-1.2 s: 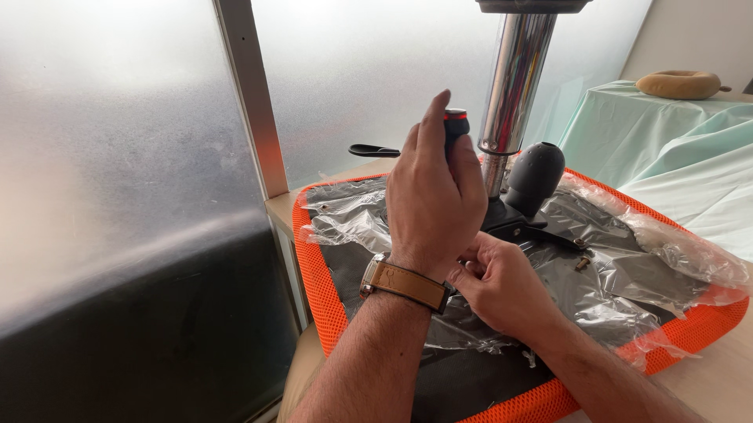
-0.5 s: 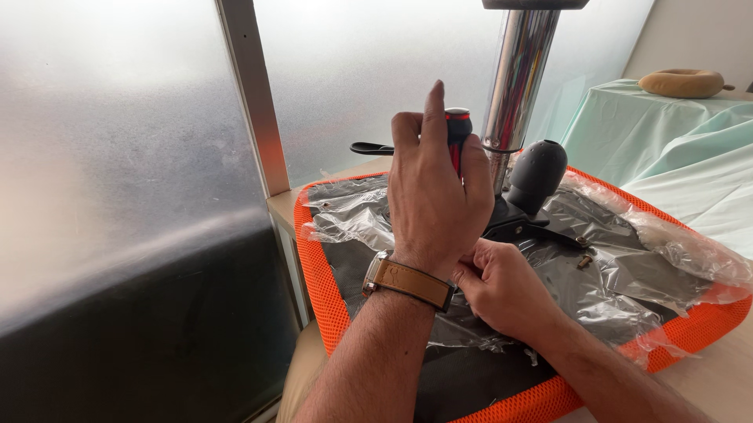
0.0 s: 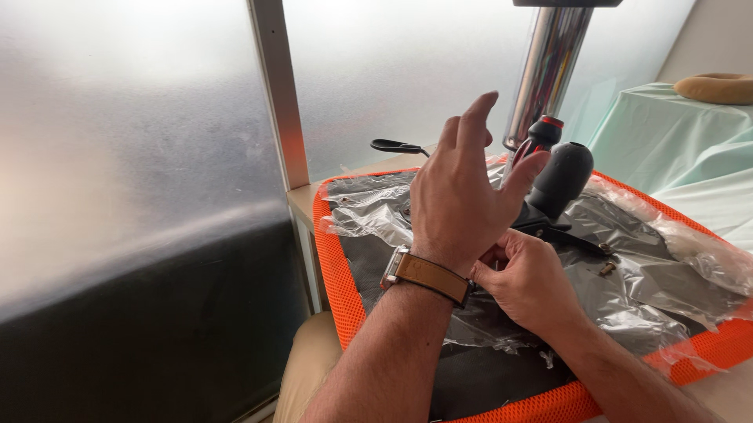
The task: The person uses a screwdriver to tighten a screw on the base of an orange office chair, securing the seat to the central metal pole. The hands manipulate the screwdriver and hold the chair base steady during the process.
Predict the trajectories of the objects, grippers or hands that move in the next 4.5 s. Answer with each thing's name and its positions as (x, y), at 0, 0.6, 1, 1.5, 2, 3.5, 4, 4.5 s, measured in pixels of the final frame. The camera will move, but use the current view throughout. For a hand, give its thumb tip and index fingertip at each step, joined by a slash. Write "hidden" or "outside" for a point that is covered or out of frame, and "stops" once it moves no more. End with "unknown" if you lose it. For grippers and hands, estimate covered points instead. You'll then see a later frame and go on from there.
red and black screwdriver: (527, 155) (461, 133) (467, 147) (480, 149) (477, 154) (480, 166) (474, 162) (473, 162)
left hand: (551, 157)/(488, 92) (466, 146)/(446, 96) (485, 144)/(448, 93) (499, 149)/(460, 86) (494, 160)/(457, 95) (496, 164)/(468, 96) stops
right hand: (461, 260)/(468, 254) (450, 263)/(443, 255) (454, 264)/(449, 252) (454, 262)/(465, 259) (456, 264)/(444, 250) (470, 283)/(469, 244) (461, 282)/(461, 270) (454, 286)/(458, 271)

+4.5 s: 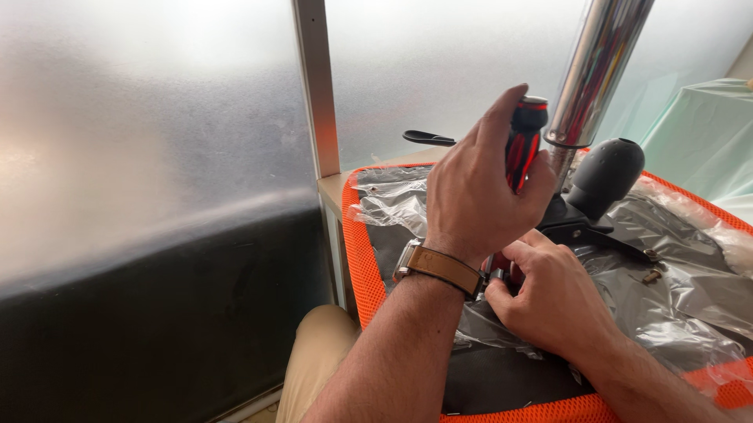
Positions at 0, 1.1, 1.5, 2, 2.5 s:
red and black screwdriver: (520, 155) (539, 139) (540, 158) (536, 148) (530, 143)
left hand: (540, 156)/(517, 84) (546, 143)/(540, 88) (571, 159)/(556, 91) (561, 145)/(543, 92) (549, 144)/(544, 93)
right hand: (490, 282)/(494, 268) (490, 268)/(495, 253) (491, 269)/(496, 258) (489, 259)/(500, 258) (484, 260)/(489, 250)

